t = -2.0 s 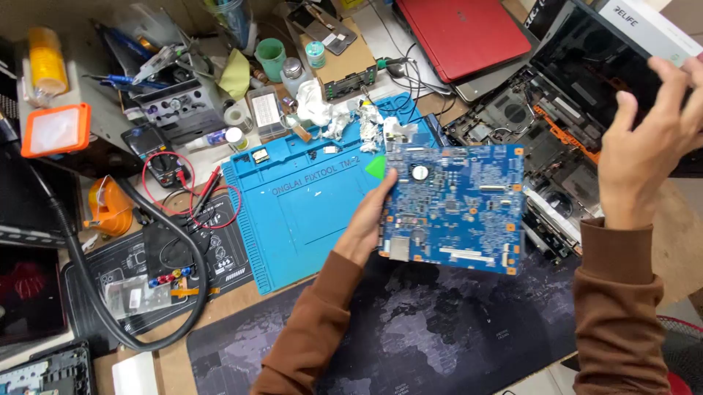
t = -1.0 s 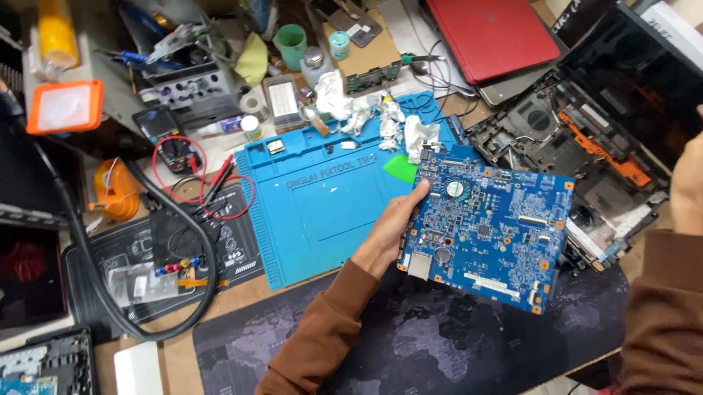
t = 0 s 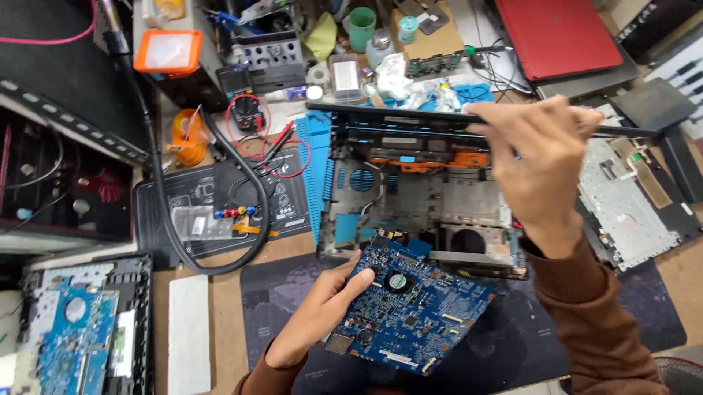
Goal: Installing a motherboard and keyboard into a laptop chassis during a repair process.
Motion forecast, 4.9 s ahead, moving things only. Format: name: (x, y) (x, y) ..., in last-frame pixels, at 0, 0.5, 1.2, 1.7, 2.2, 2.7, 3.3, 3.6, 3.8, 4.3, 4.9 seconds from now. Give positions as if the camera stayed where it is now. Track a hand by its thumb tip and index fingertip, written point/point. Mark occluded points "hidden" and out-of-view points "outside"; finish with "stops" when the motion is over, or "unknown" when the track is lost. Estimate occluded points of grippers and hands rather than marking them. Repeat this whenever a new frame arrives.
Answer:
blue motherboard with coin battery: (409, 305) (383, 300) (387, 304) (365, 259) (365, 235) (391, 242) (344, 225) (341, 225) (339, 227) (341, 226) (335, 227)
black Acer laptop chassis with screen: (428, 170) (368, 187) (364, 177) (358, 169) stops
white flat ribbon cable: (467, 258) (426, 252) stops
left hand: (371, 271)/(381, 264) (359, 264)/(333, 284) (354, 268)/(364, 265) (324, 219)/(324, 230) (299, 197)/(298, 218) (291, 181)/(290, 179) (267, 174)/(269, 173) (267, 175)/(270, 173) (271, 175)/(272, 174) (274, 176)/(275, 174) (285, 186)/(286, 178)
right hand: (475, 116)/(479, 105) (375, 146)/(363, 145) (358, 113)/(353, 98) (391, 180)/(405, 137) (416, 211)/(417, 194) (420, 211)/(429, 196) (375, 199)/(389, 189) (375, 199)/(382, 189) (375, 200)/(383, 193) (376, 203)/(383, 196) (385, 201)/(377, 200)

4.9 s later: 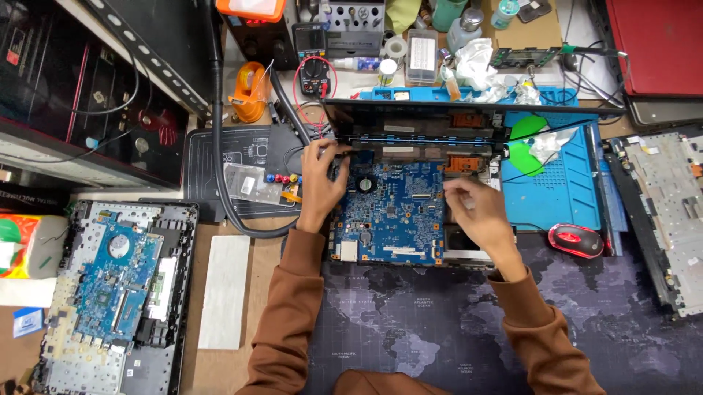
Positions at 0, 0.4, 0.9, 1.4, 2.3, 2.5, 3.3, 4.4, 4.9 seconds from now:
white flat ribbon cable: (466, 255) (466, 255) (455, 254) (478, 258) (446, 253) (446, 253) hidden hidden hidden
left hand: (348, 159)/(351, 150) (417, 205)/(433, 199) (446, 213)/(439, 198) (446, 217)/(439, 199) (348, 168)/(349, 160) (343, 160)/(344, 152) (339, 154)/(338, 155) (342, 165)/(348, 155) (334, 157)/(338, 156)
right hand: (448, 194)/(439, 191) (461, 202)/(444, 192) (449, 251)/(444, 222) (480, 235)/(470, 228) (429, 222)/(427, 195) stops

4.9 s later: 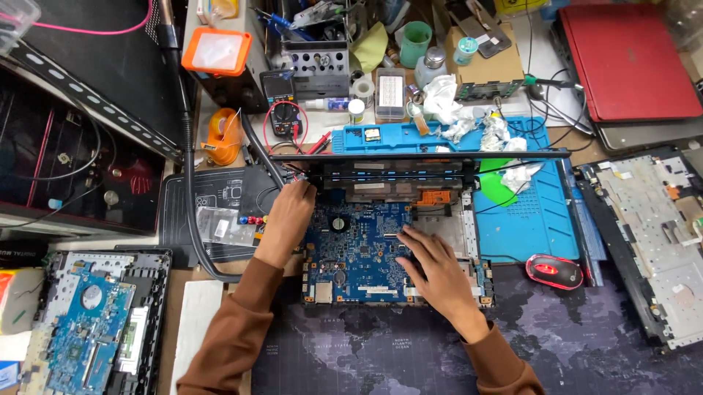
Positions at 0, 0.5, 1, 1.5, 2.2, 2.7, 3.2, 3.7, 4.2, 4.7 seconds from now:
left hand: (307, 196)/(311, 194) (302, 195)/(309, 196) (300, 195)/(306, 193) (309, 196)/(307, 188) (318, 199)/(322, 191) (314, 196)/(321, 185) (316, 196)/(321, 191) (317, 193)/(316, 189) stops
right hand: (398, 260)/(395, 235) (399, 260)/(396, 235) (400, 261)/(397, 236) (400, 261)/(396, 237) (391, 260)/(387, 238) (338, 214)/(327, 203) (342, 198)/(334, 188) (347, 194)/(340, 185) stops

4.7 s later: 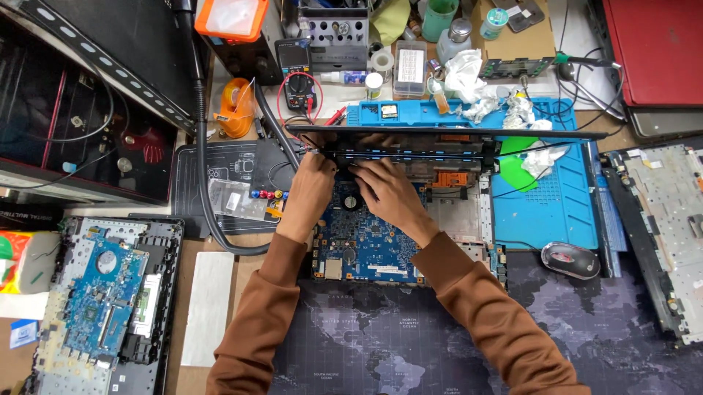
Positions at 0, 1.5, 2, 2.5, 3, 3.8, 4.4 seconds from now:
left hand: (332, 173)/(331, 173) (327, 172)/(325, 169) (314, 166)/(324, 167) (324, 168)/(315, 168) (324, 173)/(317, 166) (322, 186)/(326, 171) (323, 188)/(331, 173)
right hand: (359, 177)/(353, 171) (360, 180)/(353, 170) (358, 180)/(352, 171) (359, 180)/(352, 172) (361, 179)/(352, 171) (351, 185)/(342, 182) (352, 194)/(342, 186)

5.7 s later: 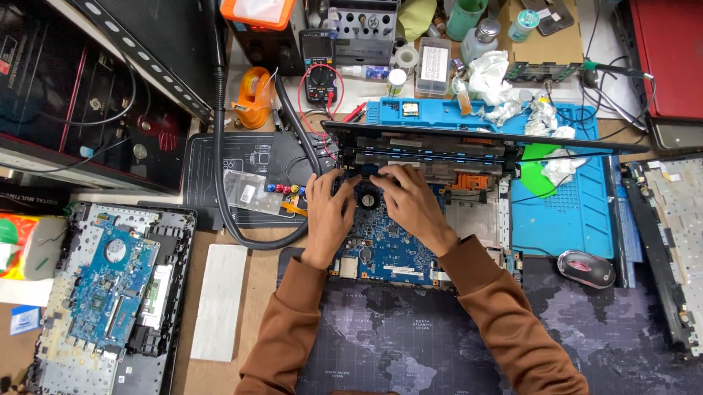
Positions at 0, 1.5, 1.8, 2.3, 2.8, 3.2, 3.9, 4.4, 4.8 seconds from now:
black Acer laptop chassis with screen: (428, 173) (428, 173) (428, 173) (428, 173) (428, 173) (428, 173) (422, 174) (428, 201) (434, 197)
left hand: (349, 192)/(359, 178) (360, 178)/(356, 181) (360, 179)/(356, 180) (360, 176)/(356, 178) (360, 179)/(354, 182) (359, 178)/(353, 182) (351, 182)/(353, 182) (322, 180)/(326, 165) (328, 178)/(331, 163)
right hand: (389, 184)/(375, 182) (375, 176)/(376, 179) (375, 177)/(376, 180) (375, 176)/(377, 179) (373, 176)/(375, 180) (372, 179)/(375, 182) (424, 167)/(418, 144) (408, 233)/(410, 213) (384, 113)/(356, 94)

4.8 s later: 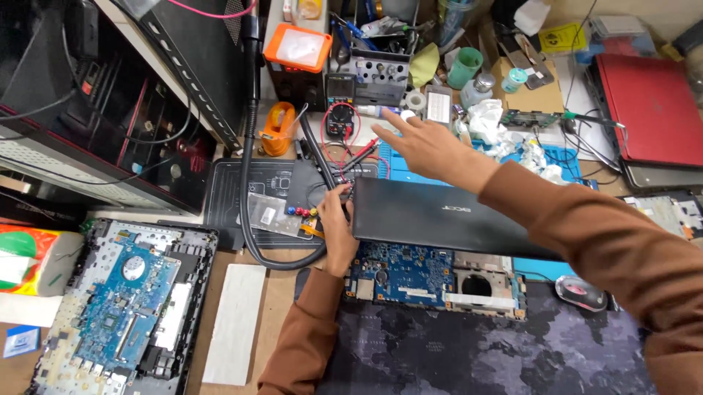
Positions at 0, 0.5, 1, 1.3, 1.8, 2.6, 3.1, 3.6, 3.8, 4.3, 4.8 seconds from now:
black Acer laptop chassis with screen: (439, 219) (439, 219) (439, 219) (439, 219) (439, 219) (439, 219) (439, 219) (458, 227) (470, 234) (467, 214) (451, 200)
black-handled screwdriver: hidden (367, 72) (528, 105) (563, 165) (532, 176) (526, 182) (536, 184) (620, 234) (689, 240) (690, 197) (653, 97)
left hand: (347, 202)/(350, 187) (348, 200)/(351, 185) (344, 194)/(345, 184) (353, 165)/(357, 163) (396, 145)/(397, 141) (395, 143)/(391, 141) (363, 150)/(359, 141) (358, 269)/(366, 257) (417, 278)/(422, 274) (440, 285)/(439, 287) (444, 282)/(443, 287)
right hand: (403, 145)/(377, 127) (396, 101)/(356, 68) (536, 105)/(547, 97) (559, 195)/(542, 195) (548, 200)/(533, 204) (567, 236)/(556, 241) (568, 215)/(557, 224) (629, 249)/(591, 246) (615, 270)/(625, 262) (608, 216)/(629, 218) (593, 103)/(609, 129)

